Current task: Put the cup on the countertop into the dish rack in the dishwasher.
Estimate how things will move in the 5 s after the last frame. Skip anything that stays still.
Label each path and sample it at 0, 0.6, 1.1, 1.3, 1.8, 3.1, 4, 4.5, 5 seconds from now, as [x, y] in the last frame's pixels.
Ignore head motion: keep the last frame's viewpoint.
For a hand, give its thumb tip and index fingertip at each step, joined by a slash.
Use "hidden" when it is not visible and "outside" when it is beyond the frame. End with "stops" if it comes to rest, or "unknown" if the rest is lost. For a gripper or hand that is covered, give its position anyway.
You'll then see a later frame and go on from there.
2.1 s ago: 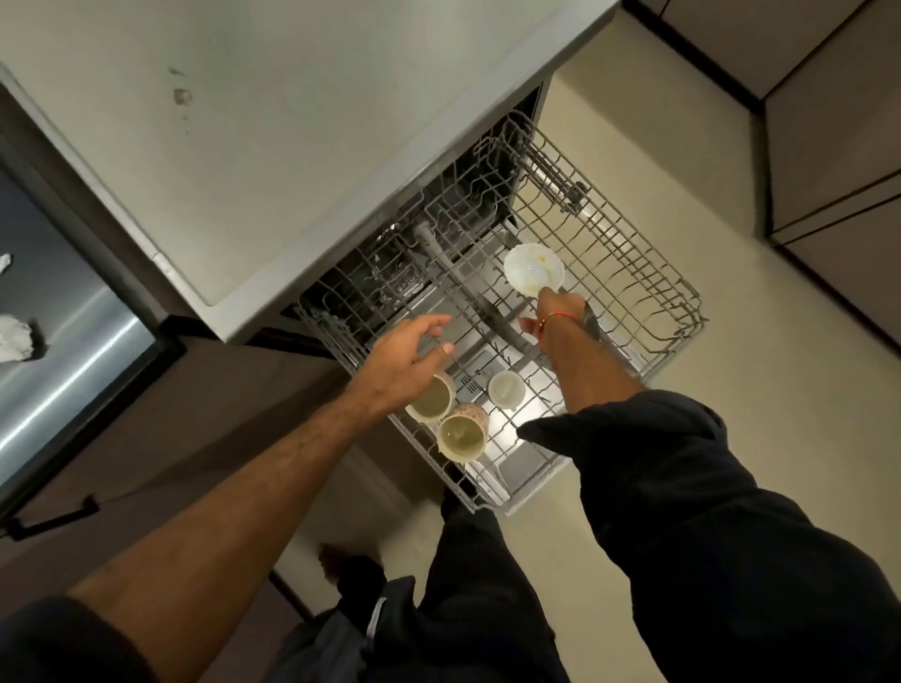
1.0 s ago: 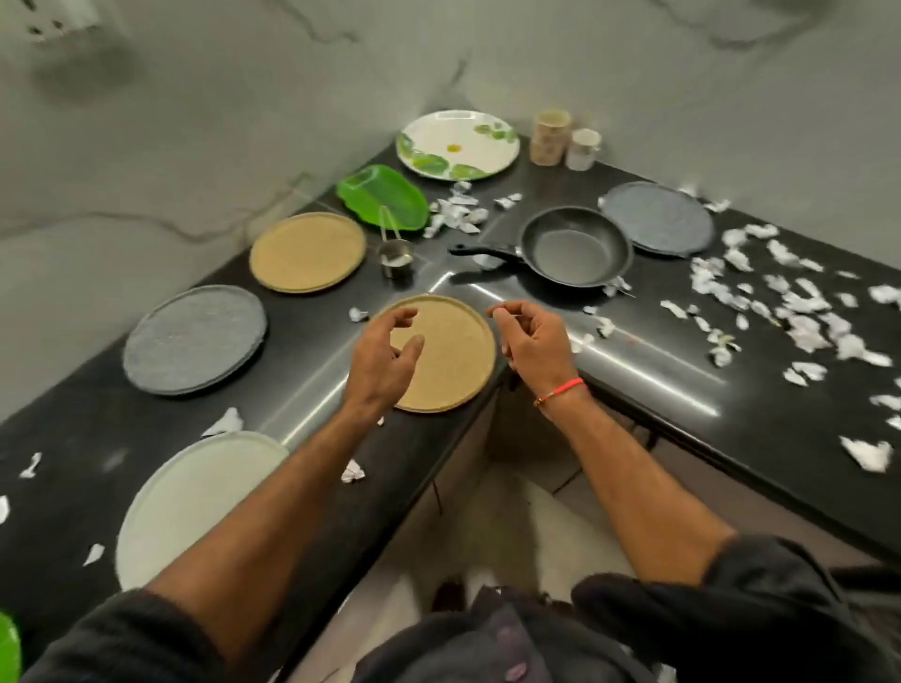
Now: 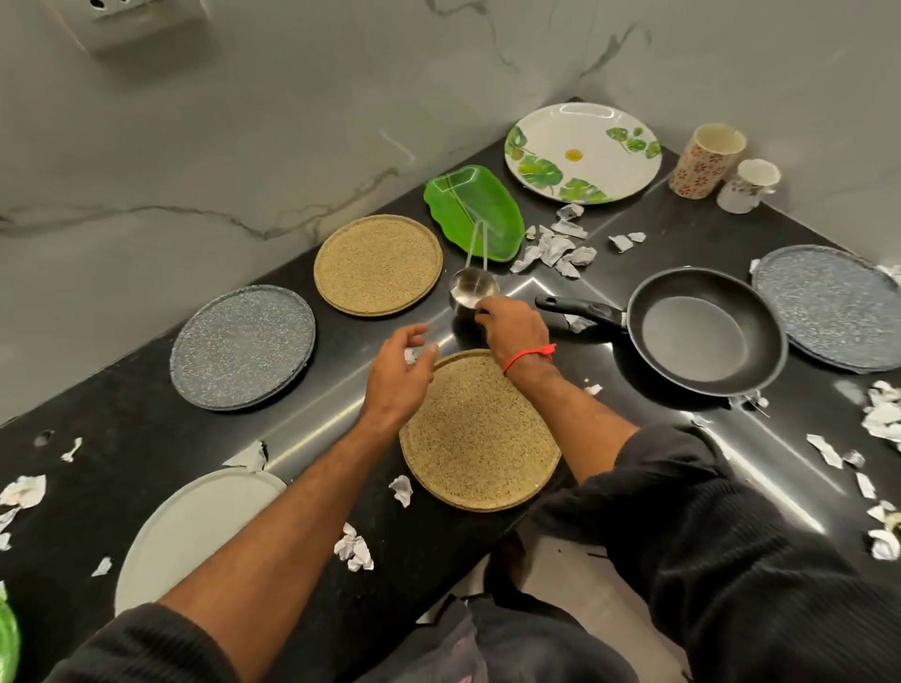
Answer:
small steel cup with wire handle: [473, 293] [668, 585] outside outside outside outside stops
left hand: [434, 342]/[426, 325] [699, 536]/[680, 584] outside outside outside outside [617, 460]/[621, 436] [711, 296]/[704, 273] [727, 189]/[713, 162]
right hand: [480, 312]/[479, 311] [802, 624]/[820, 606] outside outside outside outside [714, 467]/[708, 447] [808, 298]/[807, 275] [791, 231]/[810, 203]

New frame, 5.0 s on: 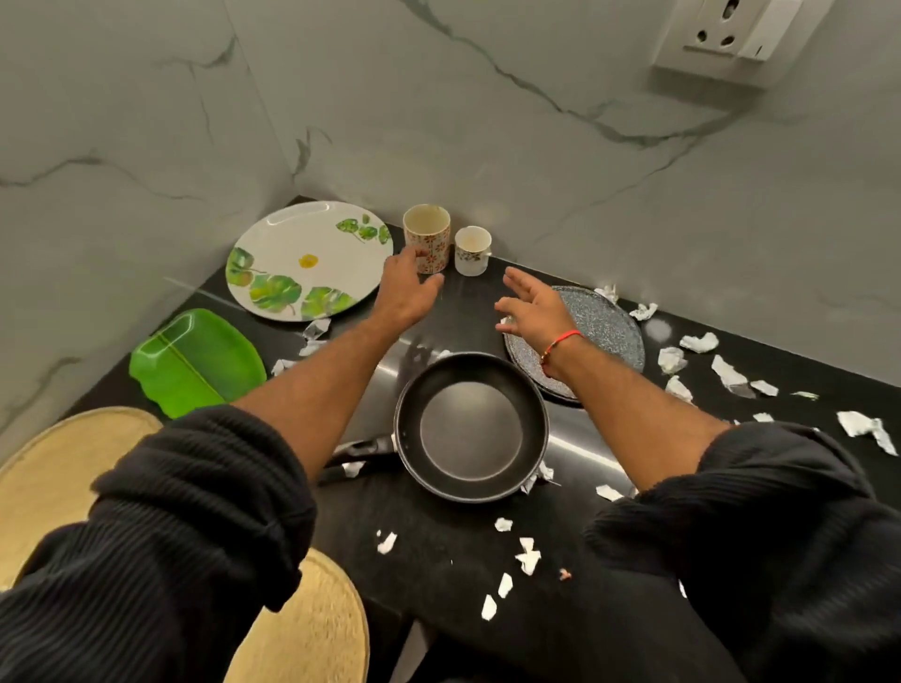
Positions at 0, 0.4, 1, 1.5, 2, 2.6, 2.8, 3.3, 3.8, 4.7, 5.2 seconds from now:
tall floral mug: [427, 237] [425, 230] [589, 336] outside outside outside outside outside hidden hidden hidden
left hand: [439, 277]/[421, 252] [448, 256]/[424, 236] [601, 375]/[543, 284] outside outside outside outside outside outside outside/[459, 632] [354, 525]/[334, 463]
right hand: [501, 307]/[510, 271] [505, 292]/[511, 262] [560, 370]/[611, 302] outside outside outside outside outside outside [559, 627]/[544, 638] [430, 361]/[429, 340]

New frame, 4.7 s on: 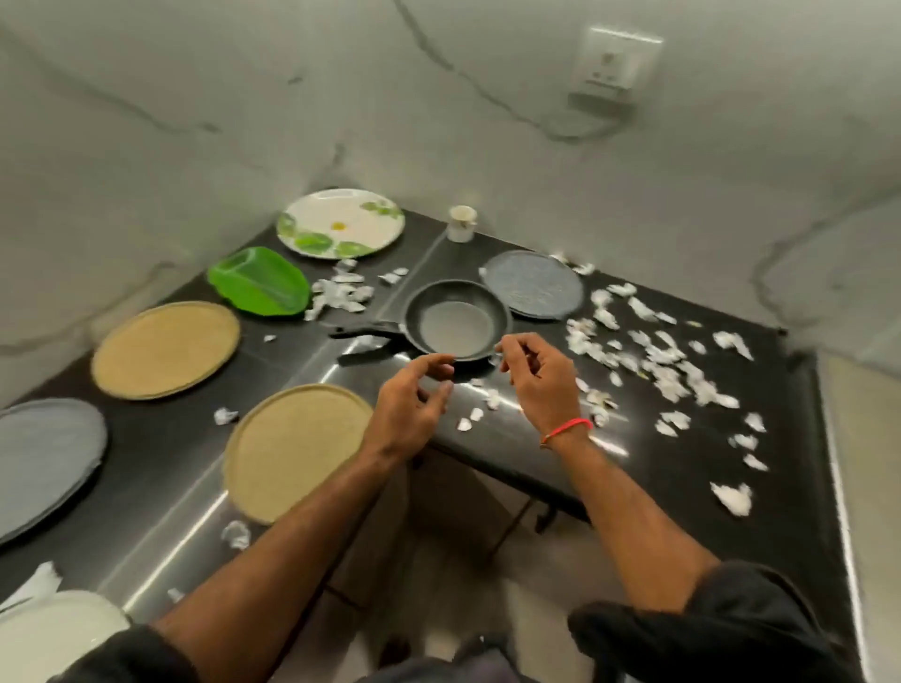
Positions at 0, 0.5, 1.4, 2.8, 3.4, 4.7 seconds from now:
small white patterned cup: [462, 223] [462, 223] [455, 221] outside outside outside
left hand: [444, 385]/[446, 358] [386, 314]/[376, 281] [383, 294]/[376, 273] [756, 657]/[782, 648] outside outside/[769, 667]
right hand: [501, 341]/[493, 351] [432, 255]/[432, 244] [439, 221]/[464, 209] outside outside outside

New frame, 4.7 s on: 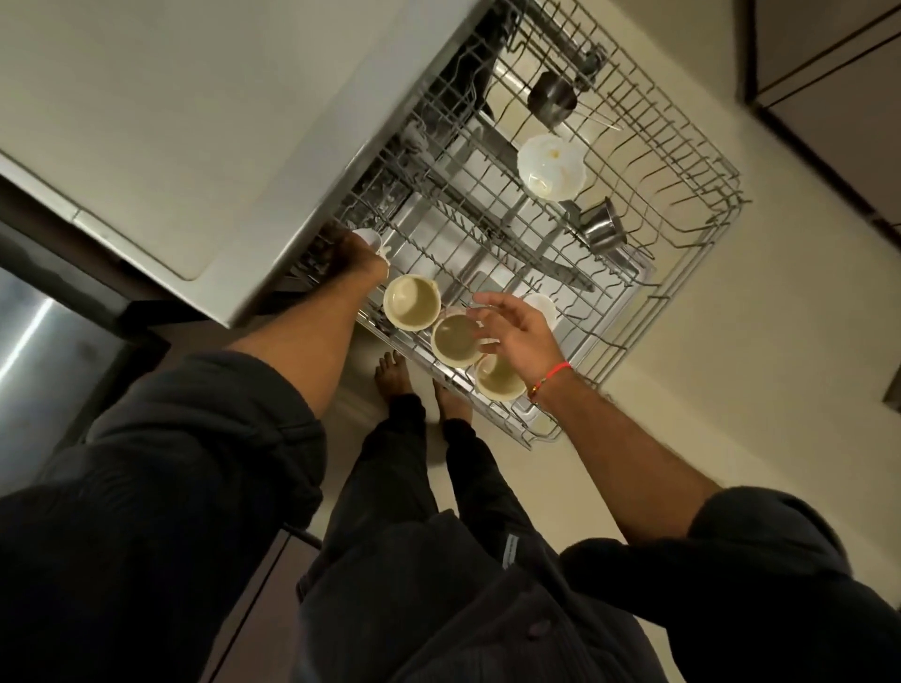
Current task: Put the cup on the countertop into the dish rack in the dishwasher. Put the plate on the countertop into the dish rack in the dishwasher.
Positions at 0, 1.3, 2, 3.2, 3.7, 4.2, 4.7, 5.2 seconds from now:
small white patterned cup: [367, 246] [356, 269] stops
left hand: [379, 261]/[332, 243] [348, 385]/[336, 331] [217, 564]/[185, 515] outside outside outside outside [701, 493]/[683, 466]
right hand: [479, 319]/[474, 303] [465, 339]/[445, 327] [322, 451]/[291, 440] outside outside outside [557, 649]/[533, 671] [760, 372]/[745, 369]

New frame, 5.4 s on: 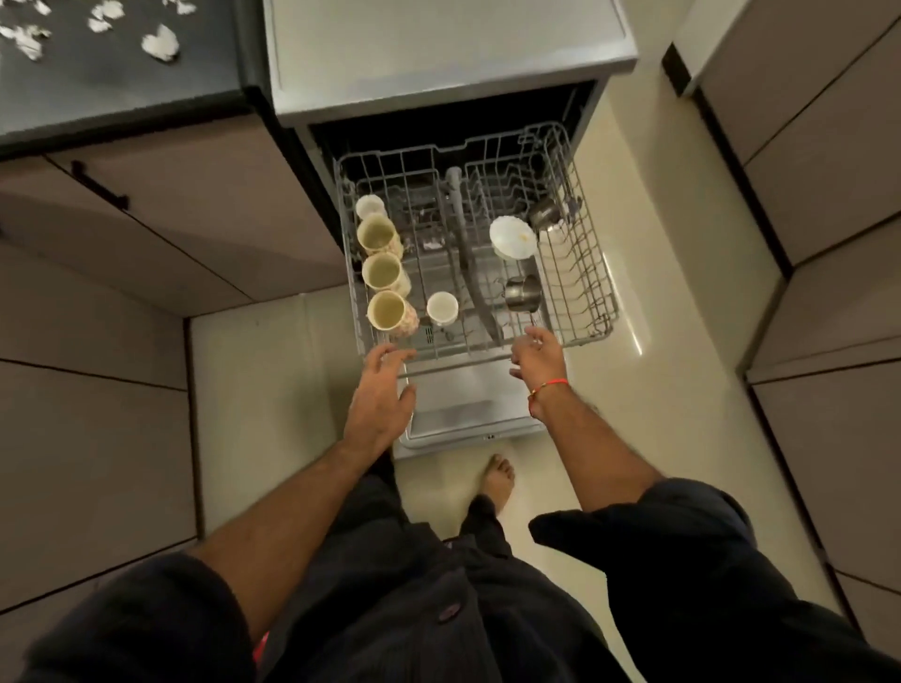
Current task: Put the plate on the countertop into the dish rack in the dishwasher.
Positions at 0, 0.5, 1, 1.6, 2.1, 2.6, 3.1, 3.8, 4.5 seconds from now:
upper dishwasher rack: [472, 246] [472, 246] [457, 233] [454, 174] [441, 157] [438, 146] stops
lower dishwasher rack: hidden hidden hidden hidden [408, 177] [408, 177] [408, 177] [434, 214] [453, 274]
left hand: [413, 388]/[410, 351] [387, 360]/[355, 367] [364, 335]/[367, 333] [366, 256]/[352, 256] [362, 203]/[357, 184] [355, 210]/[362, 186] [392, 250]/[399, 226] [412, 287]/[411, 259] [415, 385]/[425, 356]
right hand: [520, 350]/[519, 332] [484, 346]/[510, 355] [475, 323]/[489, 333] [463, 238]/[481, 231] [440, 183]/[453, 166] [443, 183]/[441, 174] [444, 233]/[443, 204] [454, 244]/[452, 243] [484, 351]/[472, 353]

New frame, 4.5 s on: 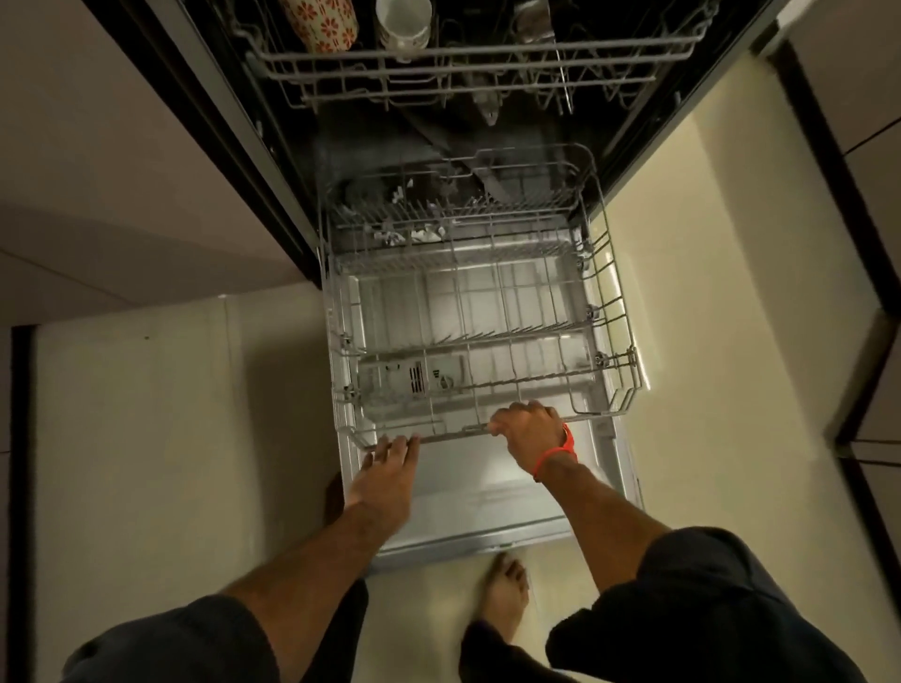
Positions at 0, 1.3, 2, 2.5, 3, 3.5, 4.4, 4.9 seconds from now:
lower dishwasher rack: [479, 303] [487, 350] stops
left hand: [391, 486]/[411, 431] outside/[355, 640] unknown
right hand: [514, 432]/[493, 431] [497, 648]/[470, 608] unknown

